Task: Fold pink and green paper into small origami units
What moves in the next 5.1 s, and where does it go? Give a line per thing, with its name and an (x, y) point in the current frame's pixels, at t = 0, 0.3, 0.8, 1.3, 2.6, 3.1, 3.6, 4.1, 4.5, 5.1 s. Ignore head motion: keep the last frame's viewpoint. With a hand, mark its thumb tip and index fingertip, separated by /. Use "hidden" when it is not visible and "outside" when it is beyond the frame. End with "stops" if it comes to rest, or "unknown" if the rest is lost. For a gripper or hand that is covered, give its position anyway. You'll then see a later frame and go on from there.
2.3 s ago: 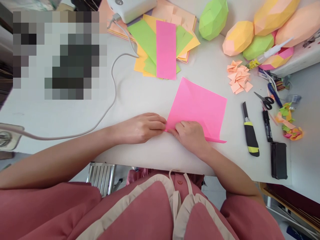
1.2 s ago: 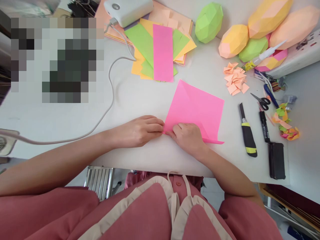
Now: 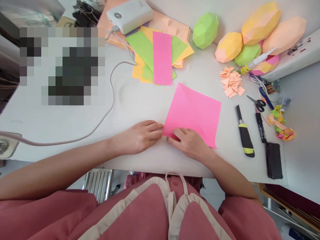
large pink paper sheet: (193, 116) (193, 116) (194, 117) (194, 121) (187, 125) stops
left hand: (158, 138)/(159, 143) (160, 140)/(162, 143) (162, 140)/(160, 147) (183, 141)/(167, 143) (178, 154)/(194, 158) (181, 153)/(196, 157) (182, 152)/(196, 157) (182, 153)/(196, 156) (182, 154)/(196, 156) (179, 152)/(194, 156)
right hand: (177, 138)/(170, 138) (176, 139)/(172, 137) (209, 147)/(207, 150) (211, 151)/(210, 155) (211, 155)/(213, 156) (211, 155)/(212, 159) (211, 153)/(212, 160) (212, 154)/(214, 158) (212, 153)/(212, 160) (212, 154)/(214, 157)

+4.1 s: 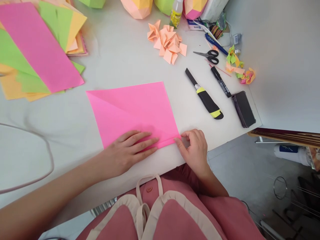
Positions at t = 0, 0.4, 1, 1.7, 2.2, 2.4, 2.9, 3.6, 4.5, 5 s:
large pink paper sheet: (134, 119) (134, 119) (134, 119) (134, 119) (135, 120) (136, 118) (137, 117) (139, 115) (134, 110) (133, 108)
left hand: (141, 154)/(159, 149) (141, 155)/(159, 149) (139, 154)/(158, 150) (141, 155)/(158, 149) (141, 154)/(158, 150) (143, 150)/(158, 148) (131, 151)/(131, 145) (132, 150)/(132, 142) (102, 140)/(105, 140) (101, 140)/(105, 140)
right hand: (176, 137)/(182, 139) (177, 135)/(181, 141) (178, 136)/(181, 138) (164, 141)/(175, 125) (187, 137)/(195, 123) (174, 145)/(169, 143) (156, 145)/(159, 145) (176, 136)/(179, 139) (130, 139)/(118, 138) (155, 135)/(144, 136)

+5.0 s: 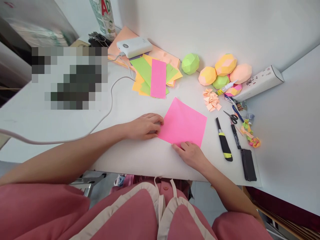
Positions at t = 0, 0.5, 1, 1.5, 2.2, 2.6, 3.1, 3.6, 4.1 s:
large pink paper sheet: (182, 125) (183, 126) (184, 127) (168, 124) (162, 123) (161, 123) (162, 123) (154, 120) (159, 123)
left hand: (157, 133)/(156, 134) (157, 134)/(156, 135) (158, 135)/(158, 137) (168, 158)/(171, 158) (184, 118)/(190, 115) (184, 117)/(189, 116) (183, 117)/(186, 119) (186, 134)/(186, 124) (180, 135)/(185, 129)
right hand: (183, 149)/(174, 145) (204, 161)/(195, 155) (196, 162)/(196, 151) (188, 128)/(183, 121) (186, 122)/(187, 116) (187, 125)/(185, 121) (185, 157)/(180, 153) (211, 153)/(211, 146) (221, 151)/(222, 143)

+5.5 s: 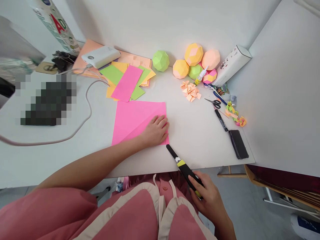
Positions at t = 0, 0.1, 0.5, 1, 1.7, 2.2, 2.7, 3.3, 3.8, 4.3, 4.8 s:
large pink paper sheet: (141, 123) (141, 123) (141, 123) (141, 122) (141, 123) (140, 122) (141, 122) (140, 132) stops
black and yellow utility knife: (185, 170) (185, 170) (182, 169) (181, 168) (180, 161) (178, 152) (178, 148) (179, 153) (177, 148) (177, 143) (175, 135)
left hand: (167, 133)/(168, 125) (167, 135)/(169, 124) (168, 136)/(173, 126) (169, 137)/(173, 126) (168, 137)/(173, 126) (169, 137)/(170, 123) (168, 137)/(168, 122) (166, 136)/(162, 127) (167, 136)/(165, 117) stops
right hand: (194, 186)/(188, 176) (193, 188)/(187, 177) (190, 188)/(184, 177) (189, 186)/(183, 176) (186, 177)/(180, 167) (184, 169)/(179, 160) (183, 161)/(178, 153) (185, 169)/(180, 159) (184, 165)/(179, 156) (182, 157)/(177, 148) (180, 150)/(176, 142)

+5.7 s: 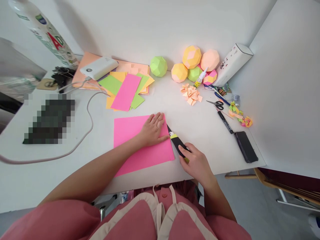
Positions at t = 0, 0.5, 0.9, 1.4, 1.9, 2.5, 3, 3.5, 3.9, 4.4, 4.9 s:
large pink paper sheet: (142, 142) (143, 142) (142, 142) (142, 142) (143, 143) (144, 144) (151, 142) (150, 135) (160, 137) (162, 129) (166, 128)
black and yellow utility knife: (177, 142) (175, 136) (174, 132) (178, 123) (188, 125) (188, 125) (188, 125) (192, 121) (213, 123) (218, 129) (218, 129)
thin pink paper strip: hidden hidden hidden hidden (170, 143) (180, 133) (252, 122) (250, 127) stops
left hand: (168, 135)/(164, 120) (168, 136)/(164, 119) (169, 136)/(163, 120) (168, 136)/(164, 121) (169, 138)/(164, 139) (169, 140)/(167, 141) (173, 152)/(170, 150) (161, 153)/(162, 137) (156, 153)/(166, 152) (157, 144)/(163, 139) (158, 146)/(160, 144)
right hand: (182, 153)/(177, 145) (181, 148)/(176, 140) (178, 143)/(174, 135) (184, 134)/(180, 126) (166, 146)/(164, 132) (186, 132)/(184, 130) (235, 118)/(239, 114) (194, 126)/(193, 116) (209, 128)/(209, 118) (169, 153)/(165, 145) (167, 149)/(167, 146)

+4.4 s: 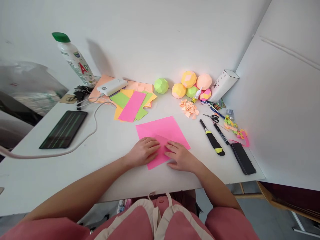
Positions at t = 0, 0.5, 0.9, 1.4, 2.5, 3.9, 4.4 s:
large pink paper sheet: (162, 139) (166, 138) (170, 132) (176, 131) (174, 150) (174, 145) (173, 144)
left hand: (157, 153)/(162, 148) (157, 155)/(160, 153) (145, 135)/(146, 133) (149, 138)/(150, 136) (154, 162)/(162, 161) (169, 175)/(170, 155) (170, 177)/(169, 155)
right hand: (168, 163)/(164, 154) (166, 159)/(166, 156) (193, 137)/(194, 140) (202, 130)/(202, 132) (193, 170)/(189, 161) (175, 147)/(166, 145) (175, 146)/(165, 143)

